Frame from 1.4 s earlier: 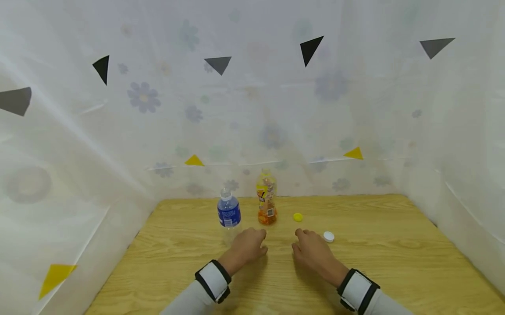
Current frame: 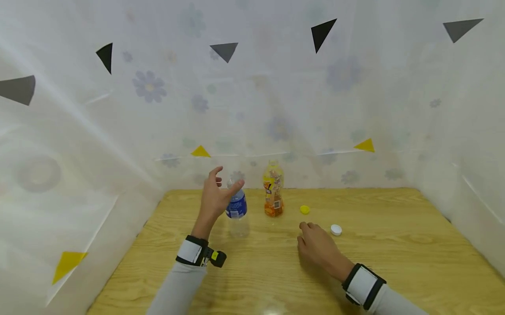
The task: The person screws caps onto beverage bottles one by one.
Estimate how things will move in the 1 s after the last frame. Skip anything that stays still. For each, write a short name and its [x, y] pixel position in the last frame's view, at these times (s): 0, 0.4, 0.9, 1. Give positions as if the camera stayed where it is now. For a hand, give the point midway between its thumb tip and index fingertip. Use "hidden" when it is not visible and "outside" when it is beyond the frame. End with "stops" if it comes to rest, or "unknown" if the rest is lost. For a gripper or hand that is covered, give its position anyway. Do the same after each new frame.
left hand: [234, 174] [239, 190] [242, 199] [242, 199]

